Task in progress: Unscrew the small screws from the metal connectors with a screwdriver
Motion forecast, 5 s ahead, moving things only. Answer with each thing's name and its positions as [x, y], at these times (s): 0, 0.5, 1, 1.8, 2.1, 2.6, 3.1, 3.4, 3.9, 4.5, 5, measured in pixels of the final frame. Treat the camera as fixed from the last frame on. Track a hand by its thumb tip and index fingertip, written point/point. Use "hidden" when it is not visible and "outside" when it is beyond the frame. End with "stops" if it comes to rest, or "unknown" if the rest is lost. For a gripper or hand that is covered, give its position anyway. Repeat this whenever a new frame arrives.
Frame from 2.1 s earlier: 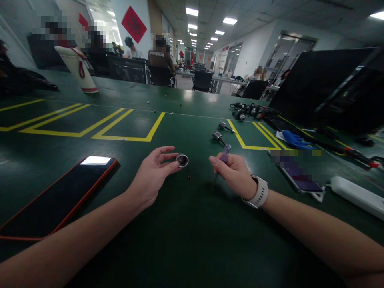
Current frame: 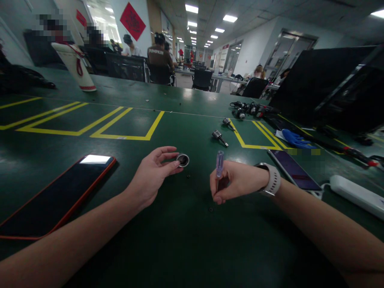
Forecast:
purple-handled screwdriver: [219, 171] [218, 177] [231, 161] [219, 199] [217, 204] [217, 203] [217, 202] [227, 189] [211, 165] [215, 163] [216, 196]
round metal connector: [183, 160] [183, 158] [186, 162] [190, 168] [188, 169] [189, 169] [190, 169] [186, 169] [177, 161] [179, 161] [186, 168]
left hand: [181, 163]/[176, 149] [181, 161]/[177, 148] [186, 165]/[186, 153] [193, 171]/[191, 159] [191, 171]/[191, 162] [191, 170]/[192, 161] [191, 171]/[192, 162] [189, 170]/[188, 161] [177, 162]/[178, 153] [182, 164]/[181, 152] [190, 170]/[189, 158]
right hand: [216, 203]/[216, 201] [210, 208]/[210, 206] [205, 172]/[204, 167] [199, 183]/[193, 183] [196, 186]/[191, 185] [196, 185]/[191, 185] [196, 186]/[192, 186] [197, 181]/[194, 181] [192, 173]/[192, 175] [194, 175]/[196, 175] [196, 181]/[191, 178]

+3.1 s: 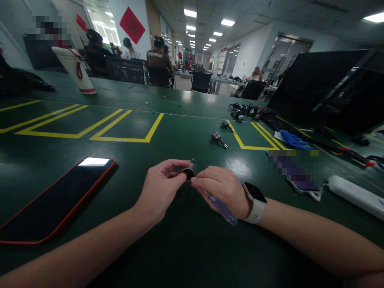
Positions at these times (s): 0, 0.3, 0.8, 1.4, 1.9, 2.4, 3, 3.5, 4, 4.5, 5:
purple-handled screwdriver: [217, 204] [227, 191] [211, 167] [214, 166] [216, 198] [213, 210] [215, 208] [218, 202] [219, 194] [218, 199] [216, 203]
round metal connector: [190, 171] [186, 172] [174, 165] [178, 165] [182, 172] [183, 175] [182, 175] [180, 174] [182, 173] stops
left hand: [191, 173]/[192, 164] [189, 173]/[188, 164] [177, 164]/[178, 155] [182, 166]/[181, 154] [190, 172]/[189, 160] [191, 174]/[192, 165] stops
right hand: [196, 188]/[192, 189] [197, 184]/[194, 183] [192, 175]/[192, 177] [194, 177]/[196, 177] [196, 183]/[191, 180] [194, 188]/[191, 186] [194, 190]/[190, 190] [195, 188]/[190, 188] [195, 185]/[190, 185] [193, 186]/[189, 185] [193, 188]/[189, 187]

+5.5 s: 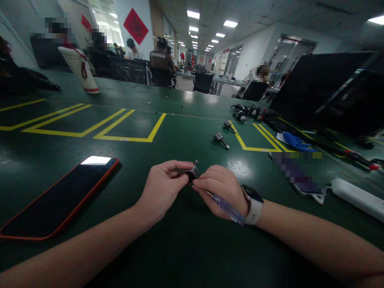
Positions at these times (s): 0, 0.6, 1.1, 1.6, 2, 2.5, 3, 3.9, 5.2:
purple-handled screwdriver: [223, 205] [201, 196] [239, 132] [251, 138] [216, 142] [205, 176] [247, 154] [224, 191] [217, 176]
round metal connector: [192, 173] [198, 176] [243, 125] [256, 132] [252, 131] stops
round metal connector: [218, 138] [218, 138] [218, 138] [218, 138] [215, 137] [179, 162] [167, 169] [177, 183] [177, 185]
left hand: [193, 175]/[196, 165] [197, 177]/[195, 162] [200, 175]/[199, 165] [202, 179]/[203, 172] [199, 176]/[201, 170] [192, 163]/[193, 156] [194, 173]/[184, 169] [191, 185]/[188, 186] [189, 186]/[188, 190]
right hand: [197, 189]/[194, 190] [194, 184]/[191, 173] [239, 127]/[241, 124] [252, 128]/[256, 129] [214, 137]/[221, 137] [188, 167]/[201, 166] [215, 145]/[206, 161] [197, 189]/[197, 190] [197, 181]/[202, 178]

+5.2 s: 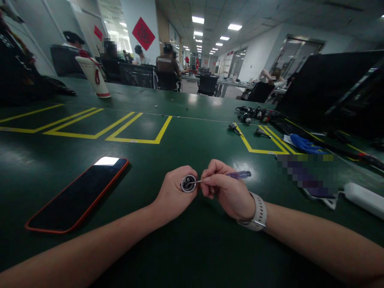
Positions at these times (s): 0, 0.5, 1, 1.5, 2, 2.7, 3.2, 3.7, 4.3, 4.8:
purple-handled screwdriver: [225, 177] [228, 180] [227, 178] [230, 180] [228, 186] [228, 200] [230, 187] [228, 195] [231, 182] [228, 192]
right hand: [205, 181]/[210, 178] [202, 184]/[207, 184] [205, 182]/[210, 179] [203, 187]/[208, 187] [202, 187]/[206, 187] [204, 189]/[204, 195] [203, 186]/[206, 192] [204, 187]/[205, 194] [202, 184]/[208, 185] [202, 186]/[203, 185]

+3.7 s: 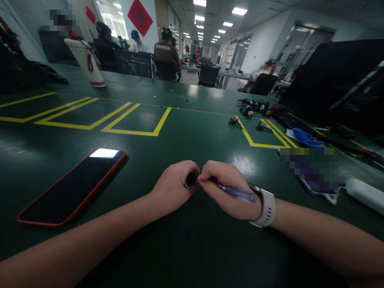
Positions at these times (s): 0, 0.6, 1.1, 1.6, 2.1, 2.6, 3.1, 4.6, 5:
purple-handled screwdriver: [230, 190] [232, 176] [229, 186] [224, 158] [225, 127] [217, 120] [220, 120] [211, 125] [212, 124]
round metal connector: [191, 179] [188, 176] [187, 173] [188, 154] [204, 123] [201, 113] [201, 114] [197, 111] [196, 112]
left hand: [198, 182]/[196, 183] [198, 181]/[197, 182] [197, 179]/[197, 178] [198, 165]/[196, 163] [204, 131]/[205, 131] [204, 125]/[203, 123] [202, 125]/[202, 123] [199, 123]/[199, 121] [199, 122]/[199, 120]
right hand: [203, 181]/[205, 188] [202, 178]/[208, 179] [201, 180]/[203, 179] [199, 153]/[200, 161] [211, 119]/[208, 128] [207, 114]/[206, 122] [209, 114]/[207, 122] [201, 117]/[200, 125] [202, 116]/[201, 124]

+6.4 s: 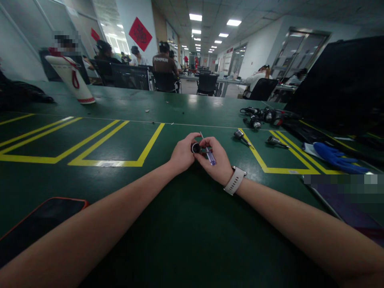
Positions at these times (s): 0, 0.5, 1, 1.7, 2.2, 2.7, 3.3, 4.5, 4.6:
purple-handled screwdriver: [209, 154] [212, 152] [264, 127] [244, 138] [228, 143] [226, 148] [221, 155] stops
round metal connector: [197, 148] [201, 149] [259, 123] [255, 126] [249, 130] stops
round metal connector: [238, 134] [238, 134] [238, 134] [239, 135] [204, 137] [195, 142] [197, 146] stops
left hand: [196, 152]/[202, 137] [202, 156]/[207, 136] [206, 155]/[201, 129] [207, 153]/[202, 133] [206, 143]/[203, 134] [200, 147]/[201, 139] [198, 149]/[203, 144] stops
right hand: [197, 155]/[200, 147] [202, 152]/[206, 147] [257, 128]/[263, 123] [243, 140]/[244, 137] [211, 143]/[218, 140] [214, 142]/[213, 145] [205, 149]/[206, 159] stops

